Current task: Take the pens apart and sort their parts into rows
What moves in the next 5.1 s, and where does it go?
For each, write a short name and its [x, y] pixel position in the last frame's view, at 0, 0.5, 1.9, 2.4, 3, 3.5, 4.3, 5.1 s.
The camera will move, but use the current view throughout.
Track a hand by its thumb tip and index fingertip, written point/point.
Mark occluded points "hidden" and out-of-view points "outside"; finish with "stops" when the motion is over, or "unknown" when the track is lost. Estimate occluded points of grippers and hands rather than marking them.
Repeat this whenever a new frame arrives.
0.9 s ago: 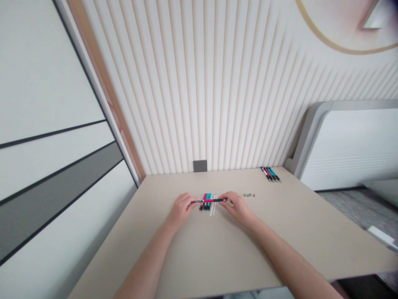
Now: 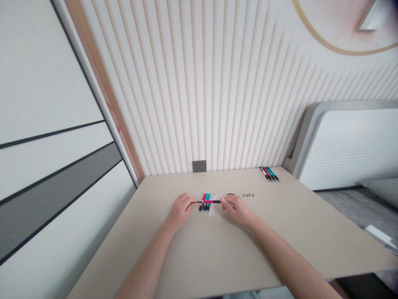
small silver pen tip: hidden hidden hidden [236, 191] [225, 195] [223, 200] stops
right hand: [222, 199]/[223, 210] [221, 203]/[221, 207] [245, 195]/[242, 195] [237, 191]/[235, 192] [225, 197]/[224, 197] [223, 198]/[225, 208] [222, 201]/[220, 200] [223, 200]/[221, 202]

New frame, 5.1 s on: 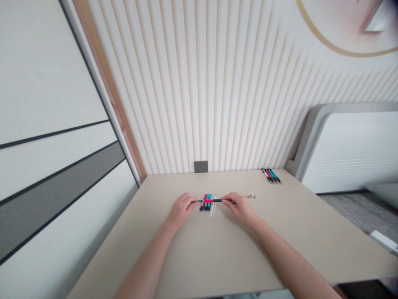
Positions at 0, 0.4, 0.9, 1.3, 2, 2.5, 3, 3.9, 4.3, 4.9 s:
pink pen with black grip: [209, 201] [207, 202] [204, 200] [203, 207] [204, 212] [204, 208] [203, 206] [247, 166] [284, 176] [263, 173]
small silver pen tip: [223, 200] [222, 203] [215, 214] [208, 225] [206, 233] [205, 227] [206, 225] hidden hidden hidden
left hand: [198, 203]/[199, 204] [197, 203]/[198, 204] [203, 200]/[197, 186] [206, 203]/[200, 187] [209, 206]/[206, 193] [205, 202]/[201, 189] [204, 201]/[199, 186] [198, 200]/[202, 197] [203, 204]/[208, 203] [204, 205]/[209, 204]
right hand: [224, 201]/[222, 204] [221, 205]/[220, 207] [214, 212]/[217, 216] [213, 211]/[211, 216] [215, 209]/[214, 215] [215, 210]/[216, 218] [213, 214]/[213, 220] [256, 177]/[254, 177] [292, 184]/[291, 187] [268, 180]/[269, 182]

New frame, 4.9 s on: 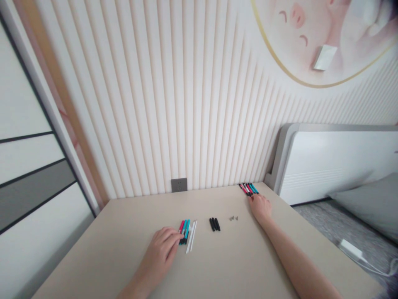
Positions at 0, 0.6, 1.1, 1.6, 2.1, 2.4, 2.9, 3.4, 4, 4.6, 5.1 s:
black pen grip section: [212, 224] [212, 224] [212, 224] [212, 224] hidden hidden hidden hidden [210, 225] [187, 239] [175, 234]
left hand: [179, 242]/[186, 239] [178, 243]/[185, 241] [148, 231]/[153, 228] [157, 241]/[165, 241] [165, 243]/[174, 242] [169, 244]/[176, 245] [171, 244]/[177, 246] [172, 245]/[177, 246] [171, 243]/[177, 244] [179, 248]/[183, 237] [172, 238]/[172, 238]
right hand: [250, 198]/[251, 200] [251, 199]/[250, 202] [252, 201]/[252, 204] [236, 208]/[236, 208] [192, 237]/[186, 235] [204, 224]/[201, 225] [212, 220]/[208, 215] [208, 225]/[205, 223] [208, 225]/[210, 228] [190, 242]/[182, 238] [195, 230]/[192, 227]

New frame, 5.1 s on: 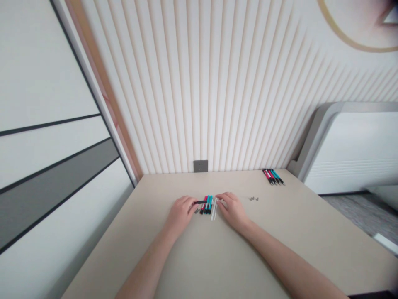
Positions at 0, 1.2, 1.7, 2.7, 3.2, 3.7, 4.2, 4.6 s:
black pen grip section: [200, 203] [190, 199] [191, 203] [194, 205] [193, 203] [192, 205] [202, 209] [210, 211]
white ink refill: [216, 209] [216, 209] [217, 203] [223, 198] stops
left hand: [198, 205]/[198, 206] [187, 202]/[189, 201] [189, 205]/[188, 207] [188, 204]/[191, 205] [191, 207]/[195, 205] [190, 206]/[192, 207] [202, 211]/[204, 210] [199, 206]/[202, 203]
right hand: [218, 202]/[215, 199] [216, 205]/[214, 205] [214, 221]/[212, 222] [223, 211]/[218, 215] [224, 207]/[221, 209] [224, 207]/[225, 210] [218, 209]/[213, 202] [214, 214]/[209, 210]

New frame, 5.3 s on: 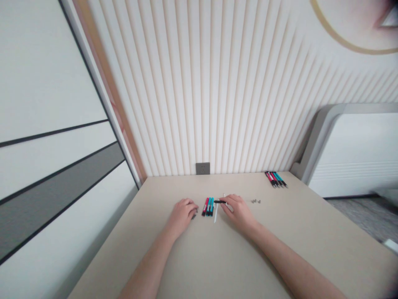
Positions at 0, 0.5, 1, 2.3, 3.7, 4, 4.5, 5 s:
black pen grip section: [220, 202] [217, 206] [211, 207] [209, 205] [207, 207] [201, 202] stops
white ink refill: [226, 198] [225, 197] [225, 197] [225, 198] [224, 203] [221, 197] [218, 203] [218, 203]
left hand: [196, 209]/[200, 210] [205, 212]/[208, 214] [209, 214]/[213, 215] [207, 210]/[210, 213] [204, 210]/[210, 209] [198, 205]/[204, 203] stops
right hand: [223, 204]/[219, 202] [219, 208]/[215, 205] [217, 214]/[213, 206] [221, 207]/[220, 207] [231, 205]/[232, 211] [229, 198]/[228, 201] [226, 202]/[226, 204] [226, 202]/[226, 205]

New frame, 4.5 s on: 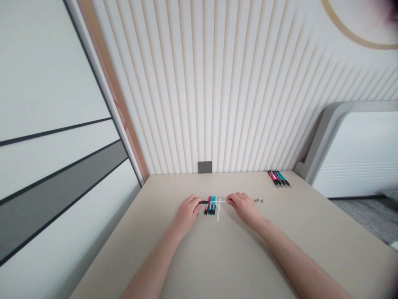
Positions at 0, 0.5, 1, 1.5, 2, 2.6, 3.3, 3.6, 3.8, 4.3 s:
white ink refill: [220, 201] [220, 201] [220, 199] [218, 207] [217, 207] [216, 207] [214, 211] [213, 211] [213, 210] [213, 215]
left hand: [201, 203]/[207, 202] [202, 204]/[208, 203] [203, 204]/[209, 202] [210, 210]/[211, 208] [208, 209]/[210, 207] [206, 207]/[206, 204] [208, 205]/[208, 203] [212, 208]/[213, 209] [213, 210]/[215, 209] [214, 209]/[215, 205]
right hand: [228, 200]/[228, 202] [228, 200]/[228, 203] [227, 200]/[226, 201] [222, 210]/[220, 209] [220, 209]/[218, 211] [219, 211]/[215, 207] [216, 215]/[212, 217] [213, 213]/[210, 218] [211, 212]/[209, 221] [211, 214]/[211, 225]

